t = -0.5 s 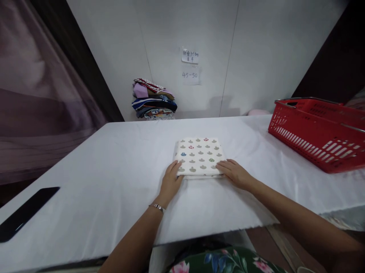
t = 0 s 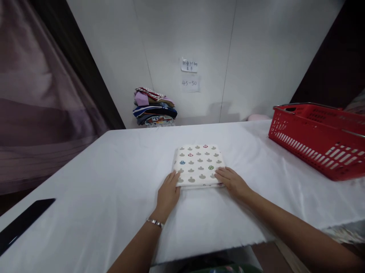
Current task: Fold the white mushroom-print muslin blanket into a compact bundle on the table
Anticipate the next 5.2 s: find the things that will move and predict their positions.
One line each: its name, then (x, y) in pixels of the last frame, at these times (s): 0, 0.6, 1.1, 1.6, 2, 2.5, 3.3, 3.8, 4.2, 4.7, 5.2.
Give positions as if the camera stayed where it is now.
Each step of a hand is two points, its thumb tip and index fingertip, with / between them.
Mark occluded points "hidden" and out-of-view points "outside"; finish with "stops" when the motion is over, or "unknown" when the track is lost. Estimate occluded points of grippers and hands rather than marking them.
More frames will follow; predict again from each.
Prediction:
left hand: (175, 186)/(179, 173) (174, 188)/(179, 173) (193, 187)/(192, 174) (214, 159)/(214, 158) (219, 152)/(215, 155) (218, 156)/(215, 155) (216, 160)/(220, 160) (219, 163)/(219, 158) (216, 164)/(218, 157) (196, 160)/(191, 154) (197, 154)/(192, 149)
right hand: (225, 181)/(214, 176) (225, 184)/(214, 177) (223, 178)/(216, 169) (221, 154)/(219, 156) (221, 154)/(218, 154) (220, 153)/(219, 155) (221, 155)/(221, 156) (222, 158)/(221, 157) (209, 152)/(206, 145) (198, 155)/(203, 145) (203, 156)/(208, 149)

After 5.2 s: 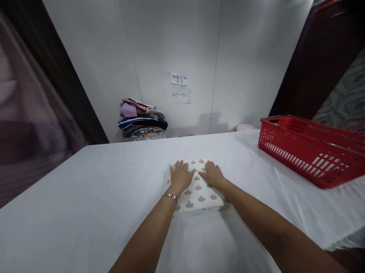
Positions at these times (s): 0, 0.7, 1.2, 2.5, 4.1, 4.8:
white mushroom-print muslin blanket: (196, 184) (195, 184) (194, 185) (195, 185) (185, 189) (178, 195)
left hand: (193, 171)/(187, 165) (190, 170)/(183, 165) (182, 178)/(178, 170) (168, 214)/(173, 198) (146, 194)/(147, 188) (151, 180)/(138, 176)
right hand: (199, 172)/(204, 164) (199, 170)/(202, 162) (201, 180)/(205, 169) (222, 205)/(211, 196) (197, 232)/(182, 219) (205, 192)/(204, 185)

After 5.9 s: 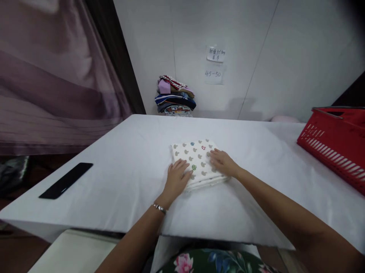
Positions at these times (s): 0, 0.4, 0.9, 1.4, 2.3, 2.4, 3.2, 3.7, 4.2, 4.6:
left hand: (191, 172)/(190, 166) (194, 182)/(196, 176) (196, 182)/(198, 183) (195, 185)/(199, 185) (188, 175)/(186, 179) (188, 175)/(186, 181) (185, 183)/(184, 186) (186, 181)/(182, 179) (181, 177)/(177, 175) (182, 177)/(180, 174)
right hand: (211, 162)/(207, 156) (217, 177)/(210, 172) (219, 177)/(212, 175) (219, 182)/(211, 176) (200, 188)/(195, 172) (192, 189)/(188, 169) (194, 179)/(186, 171) (194, 181)/(184, 174) (194, 188)/(184, 176) (232, 164)/(230, 156)

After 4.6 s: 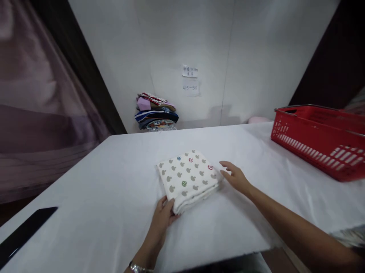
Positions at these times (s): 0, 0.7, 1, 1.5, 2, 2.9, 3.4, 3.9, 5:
white mushroom-print muslin blanket: (188, 177) (188, 177) (188, 177) (188, 178) (188, 178) (188, 178) (187, 178) (188, 178) (190, 184)
left hand: (173, 198)/(170, 195) (175, 199)/(170, 193) (176, 198)/(170, 193) (175, 198)/(170, 193) (175, 199)/(170, 193) (176, 199)/(171, 192) (175, 199)/(170, 193) (173, 198)/(167, 194) (172, 187)/(164, 179)
right hand: (221, 173)/(218, 165) (214, 176)/(222, 180) (213, 175)/(221, 177) (213, 172)/(217, 177) (212, 176)/(217, 176) (211, 175)/(215, 176) (209, 174)/(211, 175) (213, 176)/(218, 178) (212, 176)/(209, 167)

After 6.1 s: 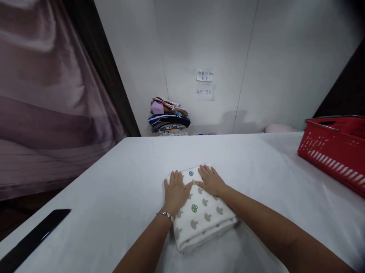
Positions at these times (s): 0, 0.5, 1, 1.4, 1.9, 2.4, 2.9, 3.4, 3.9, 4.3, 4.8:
white mushroom-print muslin blanket: (200, 203) (201, 203) (203, 200) (221, 181) stops
left hand: (190, 183)/(181, 174) (188, 172)/(184, 173) (188, 175)/(181, 177) (204, 183)/(194, 179) (203, 204)/(203, 191) (198, 202)/(202, 193) (197, 200)/(198, 185) (199, 199)/(205, 184) stops
right hand: (196, 183)/(197, 171) (226, 191)/(229, 180) unknown

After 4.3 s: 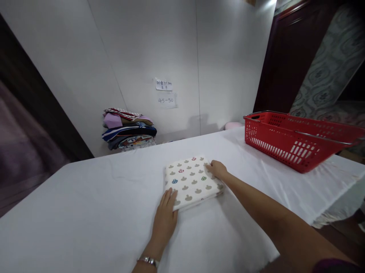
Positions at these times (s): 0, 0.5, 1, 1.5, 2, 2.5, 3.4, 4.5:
right hand: (207, 166)/(211, 168) (209, 165)/(211, 167) (207, 163)/(209, 165) (207, 161)/(208, 162) (210, 170)/(213, 163) (218, 180)/(216, 173) (188, 183)/(189, 172) (191, 166)/(193, 159)

